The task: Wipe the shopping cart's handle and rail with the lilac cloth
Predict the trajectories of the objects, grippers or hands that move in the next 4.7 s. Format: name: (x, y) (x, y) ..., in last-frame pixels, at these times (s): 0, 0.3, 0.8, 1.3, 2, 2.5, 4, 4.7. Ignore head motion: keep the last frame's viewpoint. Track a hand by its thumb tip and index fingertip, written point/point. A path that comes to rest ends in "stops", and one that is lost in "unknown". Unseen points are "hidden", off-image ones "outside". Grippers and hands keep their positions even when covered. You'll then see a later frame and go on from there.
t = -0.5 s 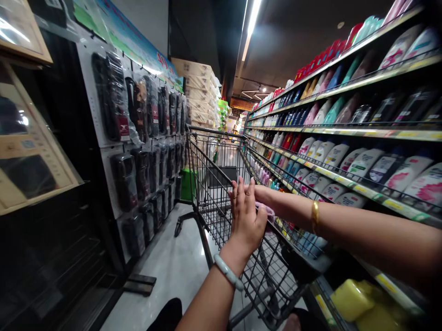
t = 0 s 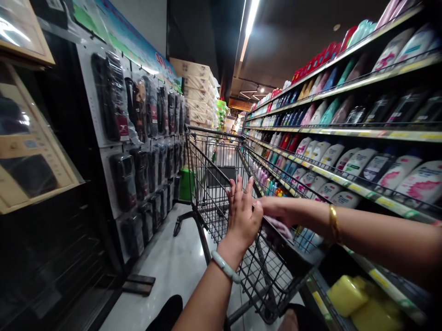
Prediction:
lilac cloth: (278, 227) (283, 224) (285, 225) (287, 232) (310, 253) (314, 239) (309, 234) (318, 248)
black wire shopping cart: (238, 207) (239, 207) (242, 206) (253, 203) (298, 225) (290, 226) (278, 231) (285, 231)
left hand: (256, 203)/(252, 180) (254, 201)/(251, 181) (250, 200)/(251, 180) (244, 197)/(247, 181) (335, 253)/(295, 203) (341, 259)/(294, 212) (287, 238)/(250, 246) (289, 241)/(254, 247)
right hand: (244, 213)/(241, 217) (253, 215)/(250, 213) (270, 216)/(261, 217) (294, 244)/(275, 232) (289, 252)/(284, 244) (302, 239)/(304, 237) (307, 247)/(304, 225) (310, 268)/(306, 245)

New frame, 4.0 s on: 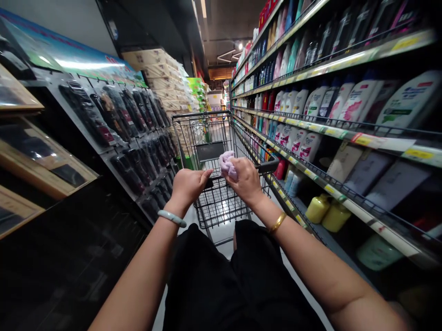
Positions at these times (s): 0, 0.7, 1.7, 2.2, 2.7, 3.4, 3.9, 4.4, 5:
lilac cloth: (228, 165) (234, 172) (245, 178) (249, 179) (233, 189) (259, 181) (252, 184) (251, 187) (224, 200)
black wire shopping cart: (214, 170) (219, 169) hidden hidden (243, 160) (238, 163) (237, 162) (232, 165) (230, 164)
right hand: (224, 172)/(227, 162) (229, 183)/(228, 172) (236, 186)/(244, 173) (243, 185)/(251, 174) (232, 193)/(238, 180) (253, 186)/(259, 176) (244, 190)/(249, 179) (244, 192)/(247, 182) (229, 203)/(226, 193)

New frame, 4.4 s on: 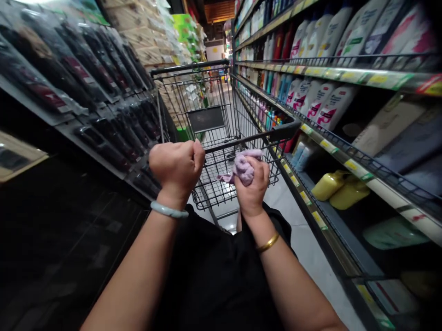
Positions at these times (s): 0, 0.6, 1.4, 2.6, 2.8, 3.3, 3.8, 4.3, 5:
lilac cloth: (244, 167) (209, 184) (210, 181) (215, 168) (214, 161) (203, 143) (208, 138) (220, 155) (205, 190)
black wire shopping cart: (215, 136) (214, 135) (212, 134) (189, 133) (185, 137) (177, 139) (177, 135) (179, 135) (172, 137)
left hand: (196, 145)/(191, 161) (180, 142)/(178, 160) (174, 140)/(173, 158) (202, 142)/(202, 146) (198, 142)/(198, 147) (183, 142)/(186, 149) (190, 139)/(194, 140) (203, 137)/(206, 146) (184, 137)/(186, 147)
right hand: (234, 175)/(239, 161) (217, 187)/(211, 176) (212, 189)/(204, 180) (217, 173)/(212, 168) (216, 172)/(210, 165) (208, 157)/(205, 150) (213, 154)/(210, 148) (220, 162)/(220, 154) (207, 191)/(208, 189)

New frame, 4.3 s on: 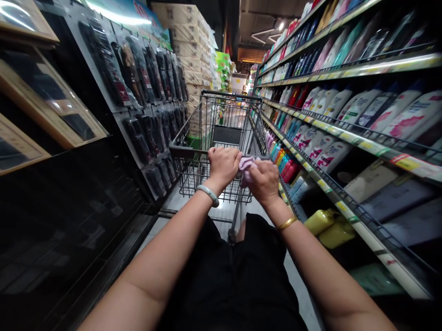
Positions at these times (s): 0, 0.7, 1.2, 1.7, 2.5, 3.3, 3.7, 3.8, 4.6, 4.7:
lilac cloth: (247, 169) (223, 195) (235, 182) (241, 175) (253, 153) (247, 166) (247, 167) (244, 170) (255, 149) (253, 159)
black wire shopping cart: (222, 147) (215, 146) (218, 148) (226, 140) (227, 140) (228, 139) (230, 137) (231, 139) (235, 144) (237, 145)
left hand: (241, 153)/(238, 160) (224, 149)/(221, 157) (217, 147)/(213, 156) (229, 147)/(229, 149) (248, 150)/(238, 157) (249, 150)/(237, 159) (246, 151)/(234, 159) (245, 151)/(233, 160) (240, 161)/(232, 167) (241, 160)/(232, 167)
right hand: (246, 175)/(246, 169) (225, 196)/(226, 194) (236, 187)/(236, 180) (246, 168)/(249, 163) (250, 155)/(260, 145) (245, 166)/(248, 160) (243, 166)/(247, 161) (243, 168)/(246, 164) (250, 152)/(259, 144) (250, 160)/(256, 153)

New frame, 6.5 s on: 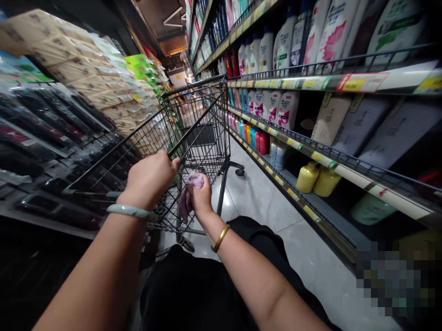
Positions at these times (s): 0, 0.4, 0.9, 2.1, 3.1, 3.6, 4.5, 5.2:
lilac cloth: (192, 190) (194, 195) (183, 180) (184, 165) (164, 189) (168, 187) (166, 199) (168, 188)
black wire shopping cart: (171, 160) (173, 159) (176, 154) (187, 155) (185, 159) (186, 159) (180, 162) (177, 160)
left hand: (179, 160)/(164, 163) (169, 163)/(156, 168) (154, 167)/(145, 176) (168, 148)/(162, 159) (142, 158)/(137, 176) (135, 163)/(133, 180) (134, 164)/(135, 178) (137, 161)/(141, 167)
right hand: (193, 184)/(194, 176) (188, 183)/(189, 174) (182, 183)/(181, 175) (185, 169)/(181, 160) (172, 185)/(163, 182) (174, 186)/(166, 184) (176, 206)/(175, 205) (174, 190)/(172, 190)

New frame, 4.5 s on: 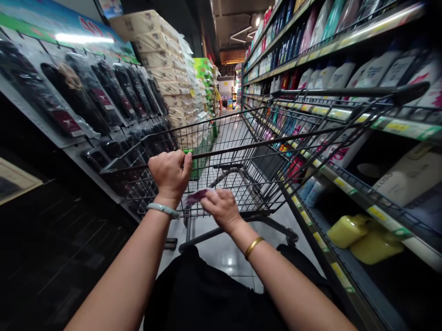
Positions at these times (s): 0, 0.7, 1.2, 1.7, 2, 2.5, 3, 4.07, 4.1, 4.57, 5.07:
lilac cloth: (198, 196) (207, 187) (226, 186) (232, 170) (215, 179) (242, 169) (250, 170) (244, 166) (239, 171) (281, 156) hidden
black wire shopping cart: (228, 165) (229, 163) (227, 165) (224, 168) (223, 167) (223, 172) (226, 171) (224, 171) (223, 171) (222, 171) (219, 170)
left hand: (190, 154)/(183, 166) (195, 152)/(195, 158) (223, 148)/(216, 160) (214, 151)/(208, 164) (210, 153)/(204, 165) (206, 153)/(201, 167) (206, 153)/(203, 167) (232, 151)/(224, 164) stops
right hand: (205, 206)/(203, 204) (212, 191)/(209, 189) (225, 178)/(221, 174) (235, 173)/(230, 167) (221, 183)/(216, 181) (253, 171)/(248, 163) (253, 171)/(251, 163) (258, 169)/(252, 164) (251, 172)/(245, 166) (287, 163)/(289, 153) unknown

